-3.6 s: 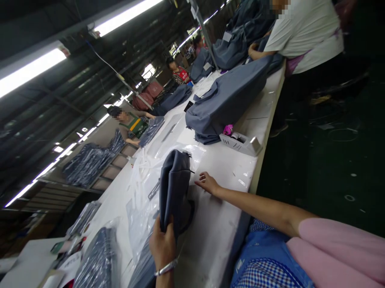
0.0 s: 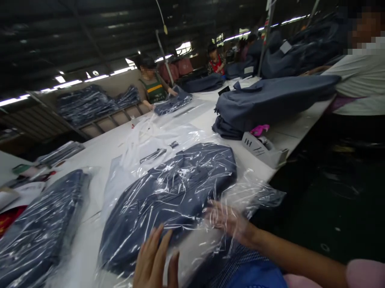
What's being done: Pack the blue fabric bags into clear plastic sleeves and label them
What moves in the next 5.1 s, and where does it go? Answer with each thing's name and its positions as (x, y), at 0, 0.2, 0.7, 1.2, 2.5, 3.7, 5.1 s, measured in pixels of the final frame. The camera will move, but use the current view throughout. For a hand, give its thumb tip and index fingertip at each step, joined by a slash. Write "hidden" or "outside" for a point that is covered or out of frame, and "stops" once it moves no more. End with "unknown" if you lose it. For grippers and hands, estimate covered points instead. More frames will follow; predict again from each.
blue fabric bag: (170, 200) (168, 203) (171, 191) (167, 194) (179, 193) (179, 193) (173, 195)
clear plastic sleeve: (183, 210) (181, 212) (182, 199) (181, 201) (189, 205) (190, 209) (184, 213)
right hand: (218, 215)/(210, 204) (240, 195)/(234, 184) (254, 212)/(251, 193) (263, 208)/(255, 216) (231, 195)/(221, 188) (243, 216)/(233, 218) (209, 173)/(202, 164)

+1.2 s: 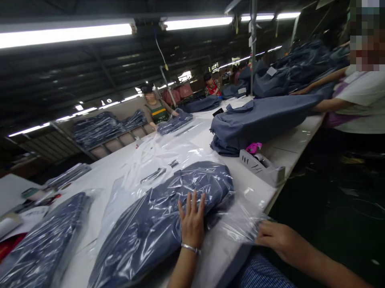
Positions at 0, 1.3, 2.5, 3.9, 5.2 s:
blue fabric bag: (164, 218) (175, 217) (175, 217) (168, 220) (182, 209)
clear plastic sleeve: (177, 226) (186, 231) (188, 236) (179, 241) (190, 227)
left hand: (202, 212)/(206, 197) outside outside (120, 286)/(117, 263) outside
right hand: (265, 235)/(258, 244) (231, 218)/(219, 211) (244, 244)/(234, 247) (205, 195)/(198, 185) (211, 270)/(197, 266)

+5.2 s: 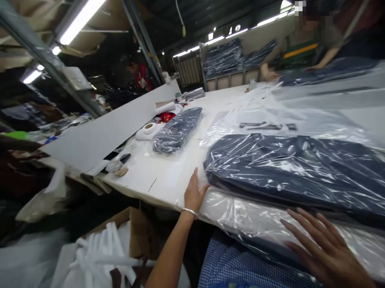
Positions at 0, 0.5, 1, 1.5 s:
blue fabric bag: (301, 172) (302, 172) (294, 168) (277, 166)
clear plastic sleeve: (298, 192) (299, 196) (293, 196) (277, 185)
left hand: (209, 185)/(196, 168) (203, 192)/(197, 178) (193, 199)/(188, 184) (181, 200)/(183, 199)
right hand: (293, 237)/(287, 221) (231, 192)/(224, 186) (265, 201)/(256, 190) (267, 259)/(254, 242)

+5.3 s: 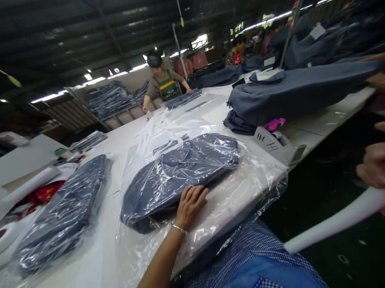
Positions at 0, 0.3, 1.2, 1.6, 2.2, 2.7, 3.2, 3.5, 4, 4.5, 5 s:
blue fabric bag: (179, 178) (179, 178) (185, 173) (186, 170) (189, 169) (184, 170) (183, 172) (184, 173) (180, 174) stops
clear plastic sleeve: (192, 196) (192, 196) (195, 192) (197, 190) (198, 188) (194, 189) (195, 190) (198, 189) (201, 184) (203, 184) (196, 191)
white foam strip: hidden (289, 124) (276, 215) (273, 213) (261, 202) (179, 196) hidden hidden hidden hidden hidden
left hand: (203, 199)/(208, 188) (205, 204)/(211, 193) (192, 178)/(189, 172) (181, 190)/(183, 170) (181, 189)/(182, 175) (177, 186)/(178, 176) (182, 193)/(182, 187) (185, 206)/(188, 191) (167, 230)/(164, 213) outside/(110, 269) (135, 233)/(139, 217)

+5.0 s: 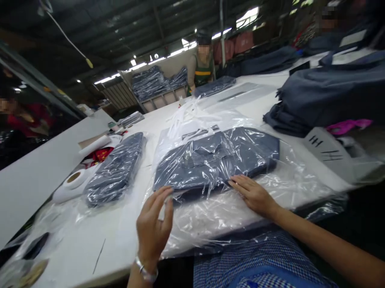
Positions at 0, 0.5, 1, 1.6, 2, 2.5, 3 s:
blue fabric bag: (217, 162) (209, 164) (207, 167) (211, 161) (209, 161) (212, 164) (214, 165)
clear plastic sleeve: (224, 182) (216, 182) (214, 184) (217, 182) (213, 179) (217, 182) (221, 184)
left hand: (167, 203)/(170, 191) (194, 192)/(190, 178) (193, 202)/(188, 185) (185, 187)/(182, 174) (186, 197)/(184, 178) (180, 199)/(181, 185) (180, 199)/(182, 185)
right hand: (245, 191)/(229, 182) (262, 195)/(256, 186) (314, 189)/(293, 181) (243, 167)/(240, 154) (257, 171)/(253, 153) (278, 176)/(267, 165) (269, 224)/(258, 221)

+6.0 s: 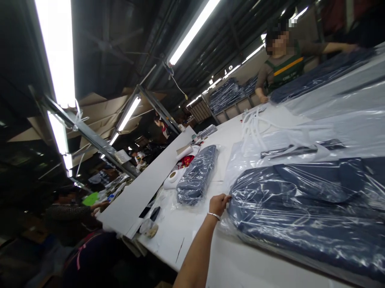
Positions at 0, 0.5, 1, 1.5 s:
blue fabric bag: (313, 212) (368, 211) (311, 206) (304, 211)
clear plastic sleeve: (310, 214) (366, 213) (315, 208) (306, 213)
left hand: (230, 197)/(227, 202) (218, 189)/(217, 189) (272, 227)/(270, 211) (266, 227)/(274, 219)

